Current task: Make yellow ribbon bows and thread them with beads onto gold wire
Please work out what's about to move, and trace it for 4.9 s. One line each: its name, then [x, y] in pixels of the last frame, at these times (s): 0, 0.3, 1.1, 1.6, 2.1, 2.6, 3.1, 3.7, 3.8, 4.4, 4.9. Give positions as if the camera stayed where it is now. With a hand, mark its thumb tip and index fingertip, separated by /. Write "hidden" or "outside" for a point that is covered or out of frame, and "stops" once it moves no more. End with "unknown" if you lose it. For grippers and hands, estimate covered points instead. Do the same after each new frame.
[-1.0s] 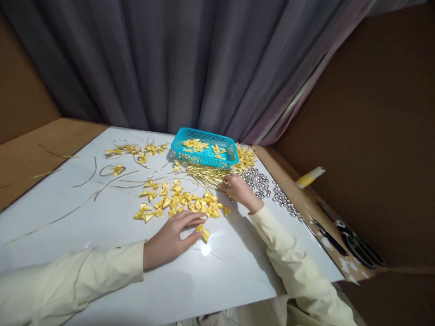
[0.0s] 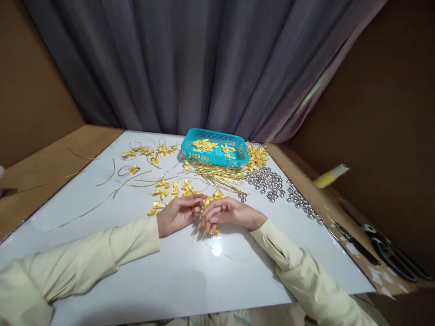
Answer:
thin gold wire: [203, 209] [206, 196] [207, 209] [208, 229] [209, 234] [208, 231] [209, 233] [208, 228] [208, 229] [207, 227] [206, 226]
left hand: [200, 202]/[205, 197] [201, 194]/[205, 197] [204, 202]/[202, 209] [203, 227]/[200, 237] [205, 236]/[201, 247] [206, 231]/[195, 243] [204, 230]/[205, 240] [203, 229]/[204, 237] [203, 229]/[204, 237] [204, 227]/[204, 237] [207, 224]/[205, 238]
right hand: [210, 222]/[202, 220] [214, 205]/[215, 208] [213, 208]/[214, 208] [218, 231]/[212, 212] [217, 234]/[211, 214] [217, 232]/[213, 212] [216, 231]/[211, 212] [214, 235]/[208, 219] [211, 234]/[208, 224] [208, 231]/[207, 234] [210, 229]/[209, 236]

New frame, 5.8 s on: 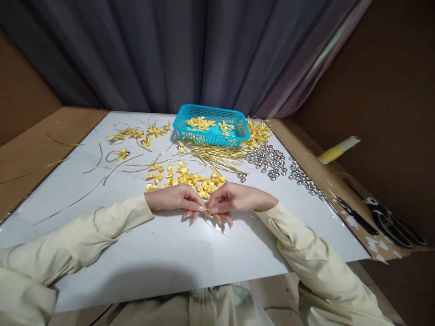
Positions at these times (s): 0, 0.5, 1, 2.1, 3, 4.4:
yellow ribbon bow with silver bead: [206, 211] [206, 211] [212, 211] [216, 220] [228, 208] [229, 213]
thin gold wire: [207, 210] [210, 207] [212, 206] [226, 237] [235, 234] [236, 228]
left hand: [206, 211]/[204, 217] [208, 206]/[210, 212] [207, 208]/[209, 211] [219, 208]/[208, 217] [231, 216]/[224, 217] [231, 204]/[225, 215]
right hand: [211, 214]/[216, 218] [215, 210]/[218, 218] [224, 209]/[213, 214] [234, 223]/[227, 233] [241, 213]/[234, 219] [248, 216]/[244, 224]

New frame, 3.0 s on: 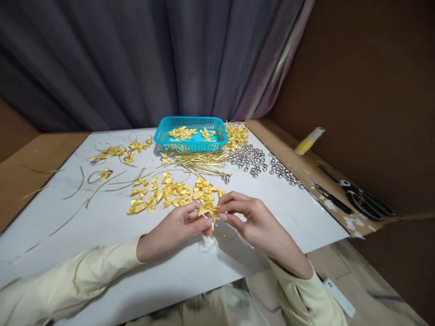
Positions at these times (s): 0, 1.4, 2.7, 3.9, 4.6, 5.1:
yellow ribbon bow with silver bead: [208, 211] [210, 215] [211, 222] [212, 221] [213, 223] [213, 225]
thin gold wire: [217, 235] [218, 229] [218, 228] [218, 227] [220, 225] [221, 220]
left hand: [212, 218]/[208, 220] [211, 206]/[208, 218] [209, 217]/[211, 225] [211, 217]/[209, 227] [211, 222]/[212, 228] [212, 221]/[212, 228]
right hand: [221, 213]/[215, 221] [230, 215]/[225, 224] [230, 227]/[228, 232] [229, 221]/[221, 223] [233, 223]/[220, 227] [233, 226]/[221, 229]

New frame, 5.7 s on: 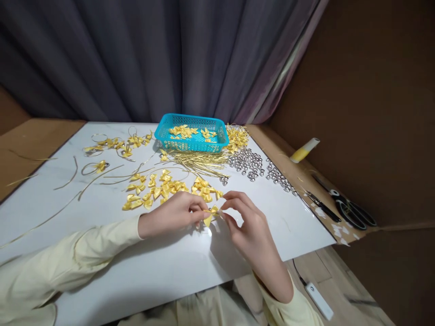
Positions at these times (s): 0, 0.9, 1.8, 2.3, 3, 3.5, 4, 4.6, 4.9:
yellow ribbon bow with silver bead: [211, 216] [212, 221] [210, 223] [211, 228] [209, 230] [209, 232] [208, 235] [212, 220] [212, 210]
left hand: [209, 214]/[207, 221] [213, 218]/[209, 224] [218, 221]/[209, 228] [211, 225]/[209, 234] [210, 227]/[206, 235] [210, 236]/[207, 240] [211, 234]/[207, 241] [212, 219]/[207, 229] [213, 209]/[207, 218]
right hand: [228, 213]/[222, 213] [216, 217]/[215, 217] [223, 219]/[215, 225] [219, 219]/[217, 230] [219, 224]/[215, 234] [227, 230]/[217, 238] [230, 238]/[215, 244] [227, 221]/[219, 223] [216, 219]/[212, 217]

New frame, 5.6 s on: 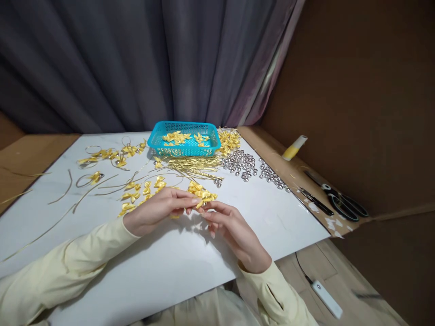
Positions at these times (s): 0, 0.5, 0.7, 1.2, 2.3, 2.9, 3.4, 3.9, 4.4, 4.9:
yellow ribbon bow with silver bead: [200, 204] [200, 202] [200, 201] [200, 197] [199, 208] [203, 230] [203, 225] [200, 211] stops
thin gold wire: [203, 213] [199, 213] [202, 210] [215, 203] [215, 236] [210, 217] [211, 218] [153, 240] [174, 257] [159, 232]
left hand: [203, 201]/[202, 210] [202, 200]/[198, 210] [201, 200]/[199, 209] [200, 193]/[197, 206] [197, 206]/[195, 217] [202, 225]/[198, 239] [203, 220]/[198, 232] [182, 208]/[182, 204] [164, 218]/[160, 218] [159, 225]/[155, 226]
right hand: [204, 214]/[202, 211] [196, 217]/[199, 217] [206, 211]/[206, 210] [227, 205]/[232, 212] [205, 227]/[212, 241] [214, 200]/[218, 214] [223, 200]/[219, 216] [205, 220]/[206, 212] [173, 251]/[147, 237] [176, 229]/[166, 225]

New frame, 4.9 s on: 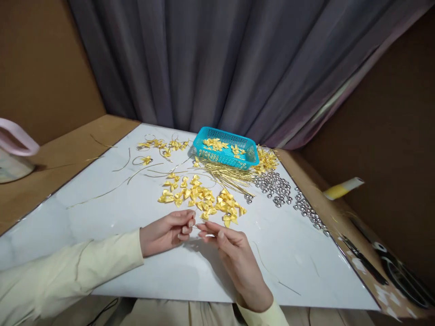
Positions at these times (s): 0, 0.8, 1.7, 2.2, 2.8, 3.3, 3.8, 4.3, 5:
thin gold wire: [196, 226] [203, 237] [202, 236] [201, 249] [200, 262] [201, 259] [200, 254] [202, 254] [199, 257]
left hand: [196, 220]/[190, 219] [198, 235]/[191, 240] [202, 240]/[197, 246] [199, 246]/[197, 248] [198, 261]/[195, 260] [201, 260]/[195, 261] [202, 249]/[196, 261] [201, 254]/[195, 262] [198, 260]/[193, 266]
right hand: [217, 230]/[205, 223] [217, 226]/[204, 233] [211, 238]/[208, 236] [204, 254]/[210, 259] [200, 260]/[202, 272] [196, 268]/[196, 273] [198, 253]/[201, 269] [197, 258]/[199, 264] [197, 260]/[199, 265]

